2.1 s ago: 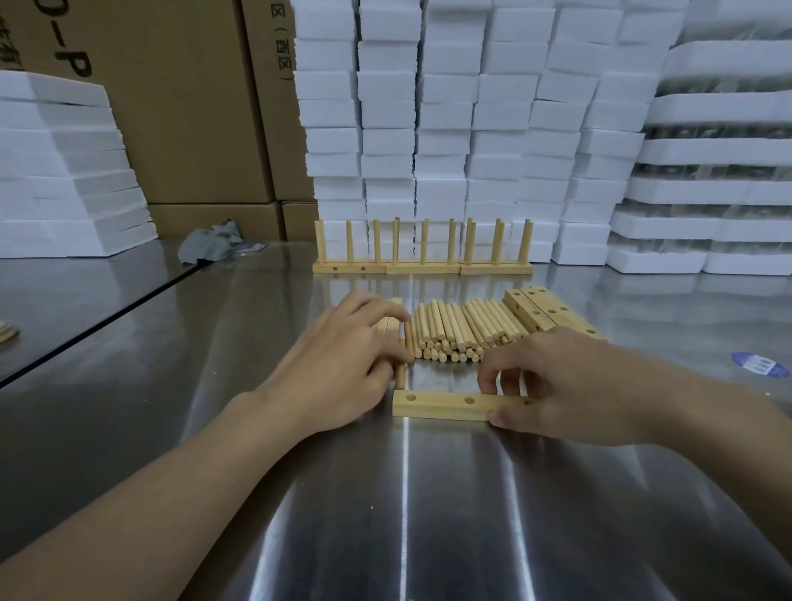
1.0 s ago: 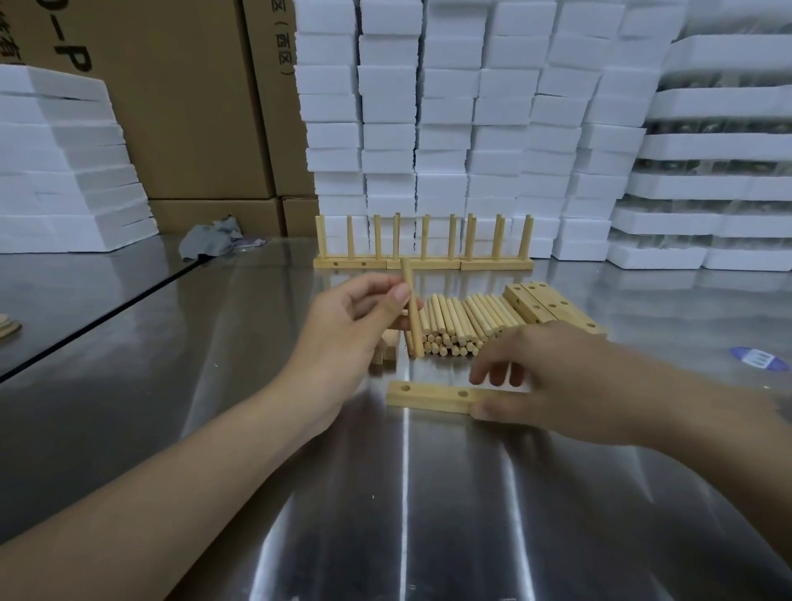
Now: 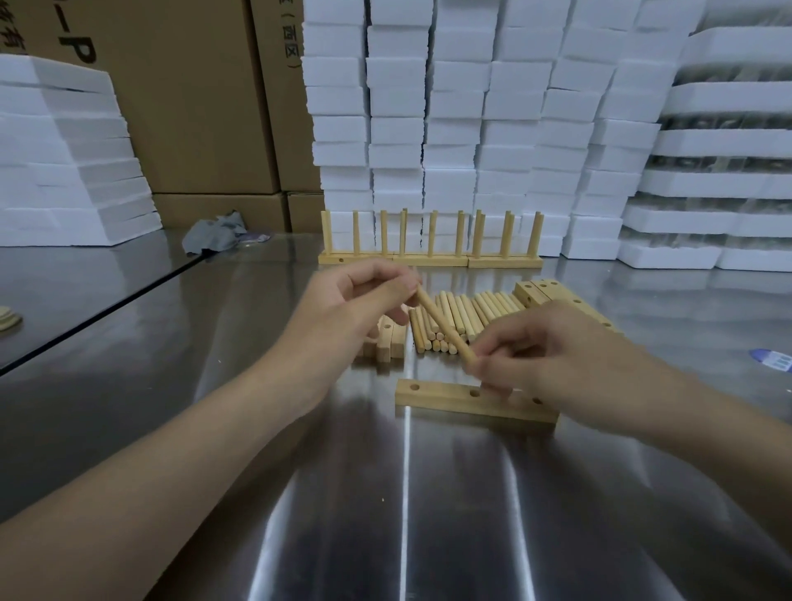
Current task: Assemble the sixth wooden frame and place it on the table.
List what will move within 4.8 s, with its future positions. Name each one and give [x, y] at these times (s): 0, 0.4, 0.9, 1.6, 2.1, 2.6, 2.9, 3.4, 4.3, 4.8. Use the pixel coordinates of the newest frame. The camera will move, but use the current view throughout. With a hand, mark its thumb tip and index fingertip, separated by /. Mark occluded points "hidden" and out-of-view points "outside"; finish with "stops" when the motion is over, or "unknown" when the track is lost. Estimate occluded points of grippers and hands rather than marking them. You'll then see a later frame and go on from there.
wooden base bar with three holes: [475, 401] [475, 401] [475, 399] [484, 419] [490, 417] [491, 418] [494, 426] [494, 400] [400, 376] [422, 339]
wooden dowel: [445, 325] [443, 331] [435, 350] [432, 367] [433, 356] [436, 355] [442, 356] [457, 326] [460, 320] [476, 307]
left hand: [406, 284]/[418, 291] [410, 366]/[415, 362] [416, 411]/[421, 392] [435, 421]/[439, 405] [433, 425]/[432, 408] [435, 424]/[437, 405] [438, 428]/[444, 399] [443, 393]/[445, 361] [431, 285]/[465, 286] [443, 270]/[460, 228]
right hand: [468, 360]/[469, 377] [468, 309]/[453, 309] [435, 327]/[430, 349] [410, 340]/[438, 357] [424, 359]/[436, 349] [429, 356]/[420, 358] [434, 361]/[437, 362] [442, 317]/[444, 331] [464, 306]/[479, 359] [445, 334]/[469, 351]

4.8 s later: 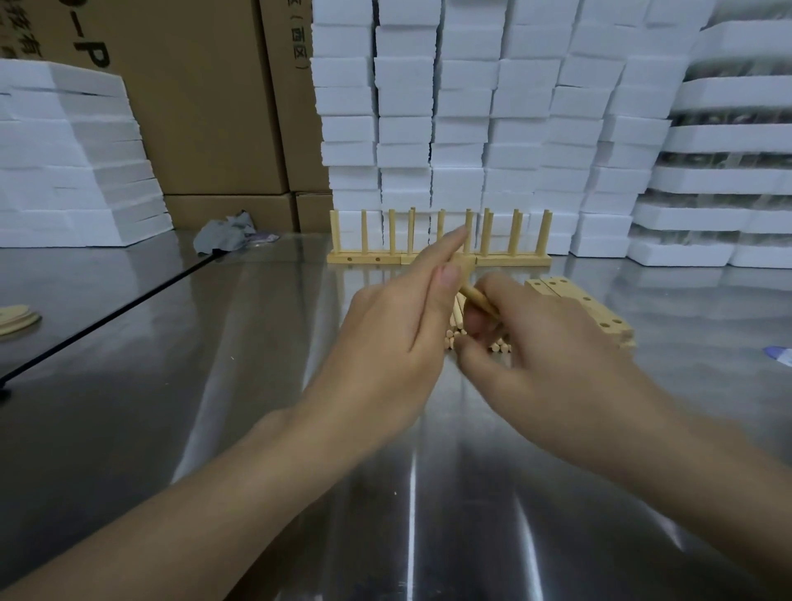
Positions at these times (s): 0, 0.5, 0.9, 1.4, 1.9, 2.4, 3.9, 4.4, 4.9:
wooden base bar with three holes: [433, 335] [451, 347] [314, 299] [319, 309] [381, 330] [373, 331] [378, 325] [343, 325] [348, 326]
wooden dowel: [486, 304] [491, 329] [370, 238] [371, 245] [439, 241] [426, 250] [455, 264] [390, 255] [393, 254]
wooden dowel: hidden hidden hidden [545, 294] [455, 290] [433, 321] [447, 339] [398, 306] [400, 301]
left hand: [455, 267]/[471, 225] [473, 299]/[508, 261] [293, 225]/[342, 234] [303, 240]/[347, 254] [380, 249]/[423, 288] [369, 254]/[407, 289] [388, 235]/[413, 288] [337, 244]/[364, 281] [336, 252]/[367, 282]
right hand: [456, 330]/[480, 347] [461, 356]/[503, 370] [532, 354]/[532, 293] [558, 286]/[555, 281] [507, 296]/[500, 278] [482, 327]/[469, 309] [472, 315]/[516, 368] [539, 333]/[527, 309] [567, 253]/[560, 260]

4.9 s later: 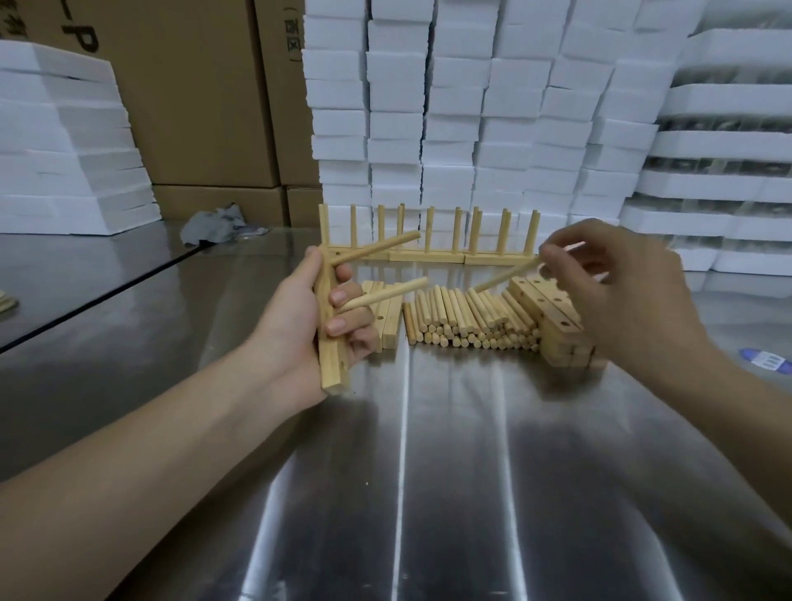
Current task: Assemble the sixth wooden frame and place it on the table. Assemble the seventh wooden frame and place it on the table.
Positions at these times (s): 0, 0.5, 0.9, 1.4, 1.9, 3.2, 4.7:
wooden base bar with three holes: [329, 317] [328, 316] [328, 316] [340, 301] [346, 303] [358, 300] [593, 268]
wooden dowel: [376, 247] [365, 241] [370, 241] [400, 224] [417, 228] [332, 198] [562, 234]
wooden dowel: [382, 294] [377, 283] [380, 284] [402, 297] [415, 309] [383, 240] [598, 240]
wooden dowel: [511, 274] [393, 338] [388, 344] [396, 367] [392, 383] [446, 273] [636, 243]
left hand: [320, 243]/[349, 274] [309, 249]/[340, 272] [314, 244]/[344, 272] [322, 217]/[360, 262] [335, 214]/[372, 264] [330, 226]/[341, 259] [300, 265]/[317, 264]
right hand: [549, 250]/[542, 257] [455, 319]/[437, 310] [444, 332]/[429, 325] [427, 329]/[444, 395] [391, 363]/[438, 427] [403, 340]/[414, 348] [626, 270]/[628, 275]

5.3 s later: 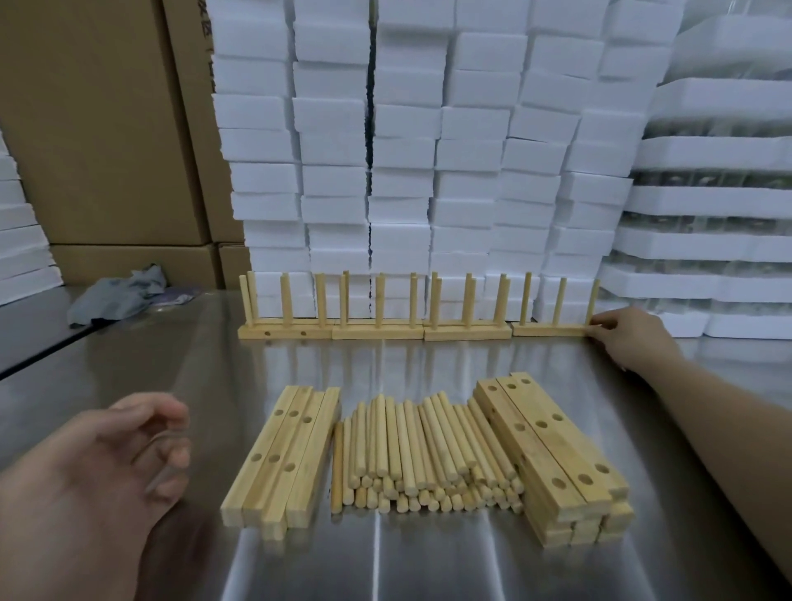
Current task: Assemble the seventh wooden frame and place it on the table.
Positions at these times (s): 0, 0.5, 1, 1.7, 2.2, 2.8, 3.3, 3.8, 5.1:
wooden base bar with top and side holes: [528, 446] [528, 446] [528, 446] [528, 446] [532, 453] outside outside outside outside
left hand: [151, 399]/[169, 420] [146, 414]/[183, 421] [294, 472]/[292, 435] [261, 445]/[274, 451] [261, 453]/[279, 465] [267, 456]/[281, 470] [268, 459]/[284, 474] [270, 461]/[287, 478] [268, 466]/[287, 484]
right hand: [587, 326]/[586, 334] [582, 326]/[582, 326] [608, 330]/[608, 326] [576, 502]/[564, 426] [569, 499]/[557, 463] outside outside [502, 558]/[482, 493] [513, 573]/[467, 486]

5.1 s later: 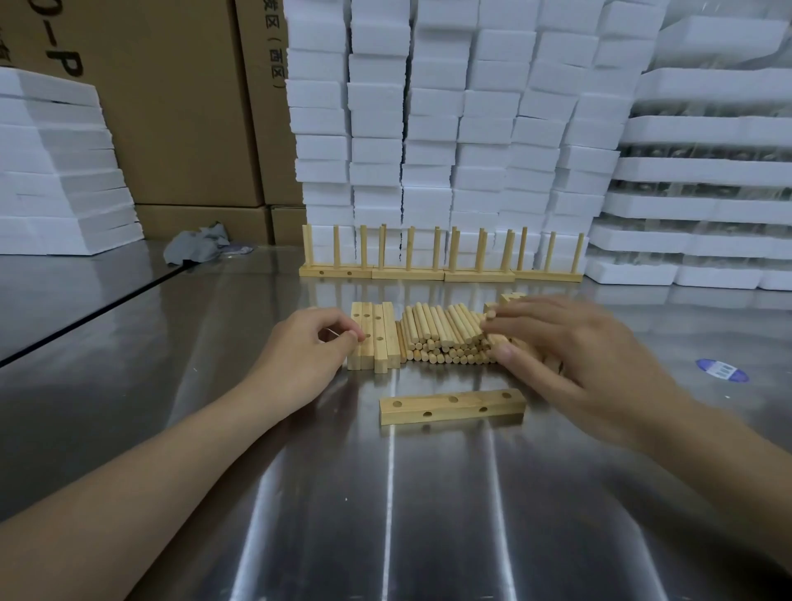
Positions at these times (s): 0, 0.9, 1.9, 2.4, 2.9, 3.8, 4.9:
wooden base bar with top and side holes: [453, 406] [453, 406] [500, 430] [506, 433] [506, 431] [503, 431] [500, 439]
wooden dowel: hidden [455, 373] [483, 356] [455, 380] stops
left hand: [350, 332]/[364, 340] [439, 336]/[448, 327] [465, 437]/[459, 398] [452, 443]/[461, 400] [446, 439]/[457, 404] [449, 442]/[456, 398] [460, 439]/[480, 319]
right hand: [501, 341]/[478, 326] [456, 397]/[461, 409] [500, 323]/[489, 307] [464, 347]/[450, 328] [462, 350]/[451, 336] [441, 384]/[434, 378] [435, 381]/[431, 381]

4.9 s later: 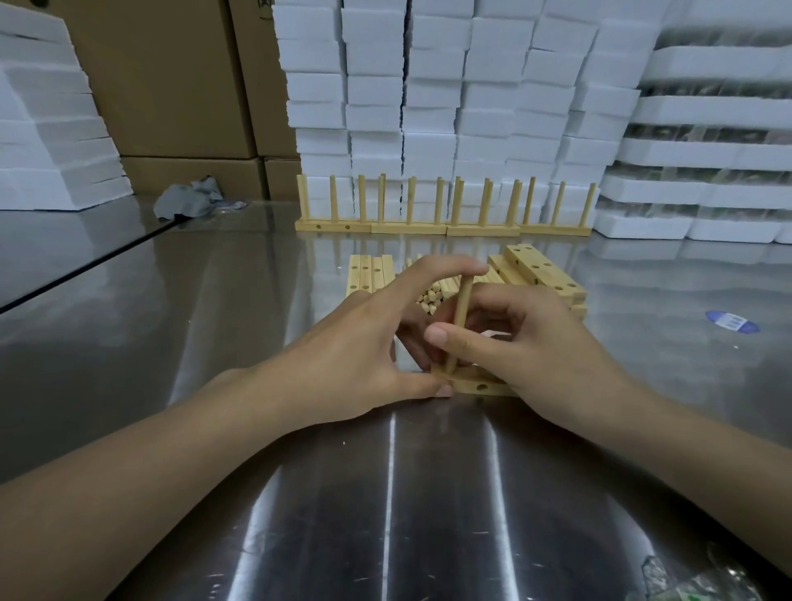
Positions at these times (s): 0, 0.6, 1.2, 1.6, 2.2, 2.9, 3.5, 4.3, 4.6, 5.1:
wooden base bar with top and side holes: [501, 384] [504, 388] [504, 378] [501, 384] [399, 301] [441, 279] [345, 288] [369, 301] [372, 300] [361, 299]
wooden dowel: [459, 322] [458, 327] [459, 323] [458, 324] [472, 249] [491, 258] [368, 189] [401, 207] [408, 209] [378, 200]
left hand: [460, 386]/[483, 261] [460, 379]/[478, 267] [462, 381]/[472, 267] [458, 383]/[473, 269] [424, 215]/[433, 206] [450, 273]/[463, 200] [331, 240]/[376, 242] [365, 252]/[410, 274] [366, 253]/[411, 276] [363, 248]/[399, 278]
right hand: [435, 327]/[430, 328] [447, 317]/[440, 323] [454, 307]/[441, 307] [446, 307]/[439, 314] [493, 251]/[470, 252] [497, 256]/[485, 306] [561, 257]/[547, 249] [484, 311]/[485, 284] [490, 299]/[493, 286] [514, 272]/[513, 261]

